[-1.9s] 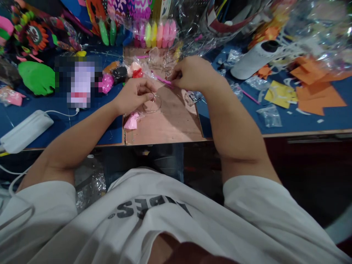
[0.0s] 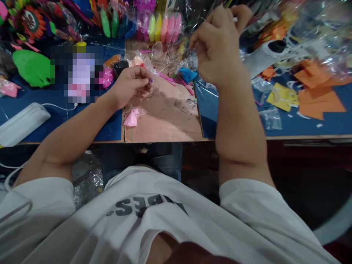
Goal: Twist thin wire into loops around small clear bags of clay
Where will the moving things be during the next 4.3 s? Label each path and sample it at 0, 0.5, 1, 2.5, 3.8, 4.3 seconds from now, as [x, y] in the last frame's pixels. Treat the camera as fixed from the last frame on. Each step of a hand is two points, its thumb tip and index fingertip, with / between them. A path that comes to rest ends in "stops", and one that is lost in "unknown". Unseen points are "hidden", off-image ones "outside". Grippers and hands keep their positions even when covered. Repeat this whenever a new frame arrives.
thin wire loop: [147, 88] [149, 88] [153, 89] [144, 75] [149, 71] [154, 74]
long thin wire strand: [190, 48] [170, 58] [156, 73] [142, 58] [136, 52] [131, 57]
left hand: [152, 81]/[148, 80] [154, 78]/[151, 82] [157, 91]/[152, 82] [144, 69]/[133, 63] [150, 66]/[139, 59] [157, 75]/[148, 67]
right hand: [195, 47]/[185, 51] [176, 52]/[163, 70] [160, 71]/[153, 83] [140, 88]/[142, 93] [144, 66]/[154, 76] [151, 78]/[161, 76]

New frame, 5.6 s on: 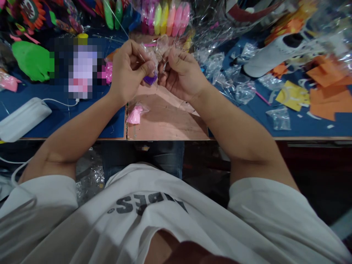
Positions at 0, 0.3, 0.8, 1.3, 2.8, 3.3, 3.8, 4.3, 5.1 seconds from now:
long thin wire strand: [135, 45] [140, 51] [138, 50] [141, 54] [142, 53] [140, 49] [141, 53] [153, 64] [127, 46]
left hand: [161, 60]/[144, 59] [155, 77]/[147, 66] [155, 67]/[144, 65] [159, 59]/[142, 65] [155, 63]/[146, 69] [152, 65]/[145, 69] [158, 65]/[148, 72] [163, 80]/[151, 75] [144, 52]/[138, 58]
right hand: [164, 46]/[165, 61] [163, 42]/[158, 63] [155, 47]/[158, 74] [147, 72]/[157, 79] [146, 89]/[155, 83] [145, 85]/[156, 78] [141, 76]/[157, 85] [151, 80]/[160, 68] [158, 66]/[155, 77]

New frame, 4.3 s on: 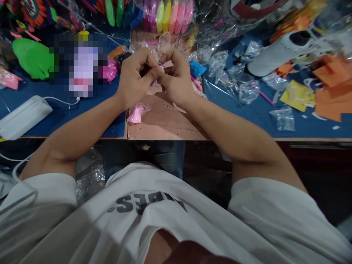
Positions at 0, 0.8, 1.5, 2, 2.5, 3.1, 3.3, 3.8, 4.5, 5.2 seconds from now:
thin wire loop: [161, 69] [157, 67] [157, 72] [161, 65] [161, 63] [161, 56] [162, 56] [161, 59] [163, 55] [160, 57]
long thin wire strand: [154, 62] [128, 43] [136, 46] [136, 48] [128, 44] [129, 44] [132, 48] [140, 48] [136, 56] [148, 48]
left hand: [164, 79]/[152, 73] [145, 50]/[139, 56] [149, 38]/[145, 60] [156, 56]/[141, 56] [143, 31]/[137, 54] [149, 53]/[144, 53] [150, 35]/[147, 59] [147, 41]/[145, 56] [160, 67]/[152, 62] [139, 26]/[138, 49]
right hand: [152, 78]/[162, 66] [160, 64]/[156, 75] [157, 75]/[155, 80] [152, 66]/[166, 73] [152, 69]/[164, 75] [157, 63]/[161, 71] [154, 60]/[169, 74] [152, 66]/[158, 68] [151, 62]/[167, 75] [156, 65]/[156, 71]

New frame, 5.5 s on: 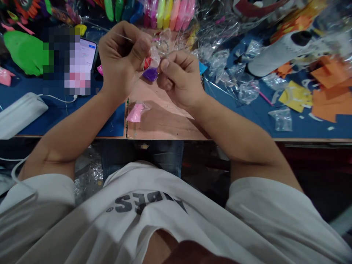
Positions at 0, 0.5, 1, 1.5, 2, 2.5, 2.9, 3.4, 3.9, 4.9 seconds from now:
thin wire loop: [163, 51] [161, 50] [160, 50] [160, 54] [161, 52] [159, 49] [157, 57] [153, 63] [155, 58] [158, 54]
long thin wire strand: [140, 43] [141, 43] [148, 39] [139, 26] [146, 23] [149, 36] [144, 57] [127, 92] [147, 86] [161, 67]
left hand: [145, 32]/[143, 49] [142, 25]/[142, 46] [142, 23]/[140, 45] [148, 46]/[145, 25] [146, 37]/[148, 20] unknown
right hand: [156, 59]/[169, 73] [157, 58]/[160, 67] [157, 58]/[165, 72] [157, 45]/[164, 70] [155, 58]/[165, 66] [163, 45]/[169, 62] [163, 49]/[166, 62] [157, 66]/[153, 69] [170, 45]/[171, 61] [159, 51]/[164, 73]

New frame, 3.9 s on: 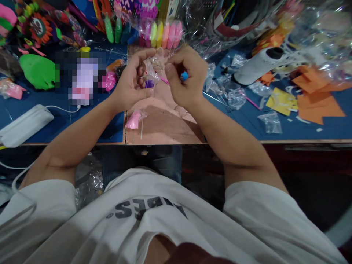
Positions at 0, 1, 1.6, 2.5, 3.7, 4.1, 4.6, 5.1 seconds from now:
long thin wire strand: [144, 97] [155, 81] [155, 78] [160, 70] [158, 72] [150, 65] [147, 64] [147, 60]
left hand: [153, 95]/[155, 55] [150, 69]/[149, 68] [152, 68]/[149, 85] [154, 67]/[148, 85] [157, 66]/[146, 87] [135, 44]/[141, 73] [128, 37]/[140, 69] [140, 57]/[135, 68]
right hand: [161, 63]/[164, 75] [152, 69]/[158, 86] [146, 92]/[155, 96] [149, 78]/[165, 87] [147, 82]/[172, 83] [156, 84]/[172, 89] [156, 81]/[171, 85] [153, 79]/[168, 84]

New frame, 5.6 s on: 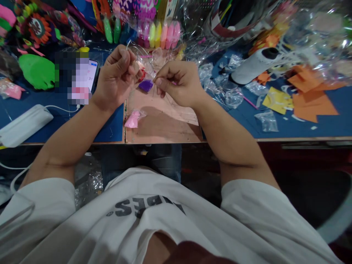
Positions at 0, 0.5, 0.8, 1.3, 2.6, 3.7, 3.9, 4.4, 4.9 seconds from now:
thin wire loop: [150, 72] [148, 72] [150, 77] [149, 70] [151, 76] [150, 76] [151, 78] [150, 78] [147, 79]
long thin wire strand: [142, 56] [142, 56] [145, 58] [150, 67] [152, 74] [151, 76] [152, 78] [151, 77] [148, 78]
left hand: [133, 49]/[126, 65] [131, 47]/[127, 56] [132, 43]/[131, 57] [130, 57]/[131, 53] [148, 80]/[146, 77] [156, 82]/[149, 75] [156, 82]/[149, 79] [156, 78]/[148, 79] [151, 80]/[141, 83]
right hand: [148, 82]/[158, 86] [153, 78]/[152, 79] [156, 69]/[150, 82] [147, 72]/[154, 78] [141, 86]/[153, 82] [146, 87]/[153, 88] [146, 86]/[151, 86] [146, 88]/[152, 88] [149, 84]/[150, 88]

